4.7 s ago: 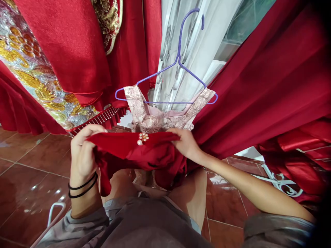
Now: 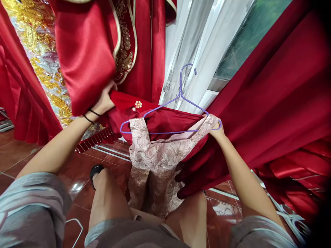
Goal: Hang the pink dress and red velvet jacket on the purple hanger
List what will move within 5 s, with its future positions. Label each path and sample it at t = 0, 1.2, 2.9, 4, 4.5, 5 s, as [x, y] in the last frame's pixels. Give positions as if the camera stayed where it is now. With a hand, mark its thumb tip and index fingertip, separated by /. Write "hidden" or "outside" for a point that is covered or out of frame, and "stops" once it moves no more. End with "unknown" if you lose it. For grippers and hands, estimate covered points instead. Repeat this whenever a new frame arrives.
red velvet jacket: [163, 123] [158, 121] [163, 139] [162, 135] [165, 131] [168, 135]
right hand: [199, 126]/[199, 122] [211, 130]/[215, 125] [167, 152]/[170, 147] [166, 154]/[168, 154] [175, 163]/[175, 171] [153, 159]/[154, 152]

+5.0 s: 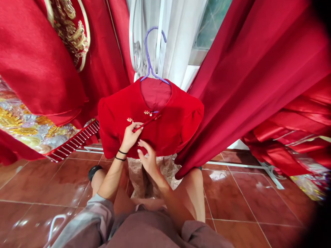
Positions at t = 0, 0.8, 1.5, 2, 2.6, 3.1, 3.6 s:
left hand: [143, 129]/[143, 126] [130, 116]/[128, 111] [121, 88]/[120, 99] [135, 112]/[142, 107] [144, 102]/[145, 99] [135, 123]/[134, 119] [131, 124]/[127, 116]
right hand: [142, 151]/[142, 143] [175, 153]/[180, 149] [165, 87]/[169, 88] [146, 128]/[156, 113] [128, 133]/[131, 119] [170, 150]/[166, 152] [168, 155]/[169, 154]

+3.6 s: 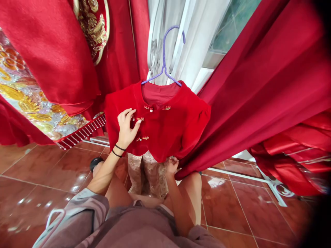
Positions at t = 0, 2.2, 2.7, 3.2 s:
red velvet jacket: [157, 124] hidden hidden [173, 210]
pink floral dress: [147, 174] [154, 151] [148, 147] [148, 146]
left hand: [139, 121]/[136, 112] [118, 119]/[127, 119] [123, 126]/[127, 123] [111, 116]/[118, 116]

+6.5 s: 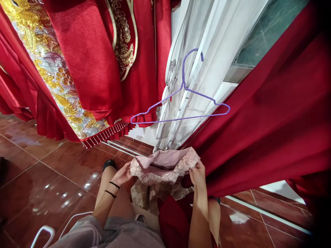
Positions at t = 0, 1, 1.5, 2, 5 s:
red velvet jacket: [176, 222] [176, 222] [176, 222] [176, 222] [156, 171]
pink floral dress: [161, 176] [161, 162] [167, 157] [162, 154] [180, 133]
left hand: [132, 163]/[133, 163] [142, 123]/[141, 117] [135, 112]/[132, 111] [128, 108]/[131, 107] [128, 131]/[140, 134]
right hand: [187, 162]/[189, 158] [197, 151]/[199, 147] [228, 129]/[227, 122] [216, 126]/[220, 126] unknown

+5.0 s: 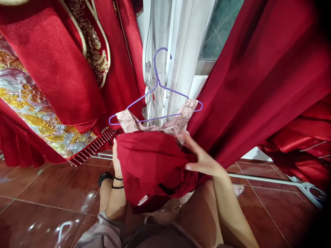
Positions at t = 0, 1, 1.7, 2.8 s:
red velvet jacket: [154, 169] [158, 162] [144, 163] [173, 165]
left hand: [118, 137]/[131, 137] [136, 151]/[135, 136] [137, 144]/[139, 143] [148, 152]/[143, 151]

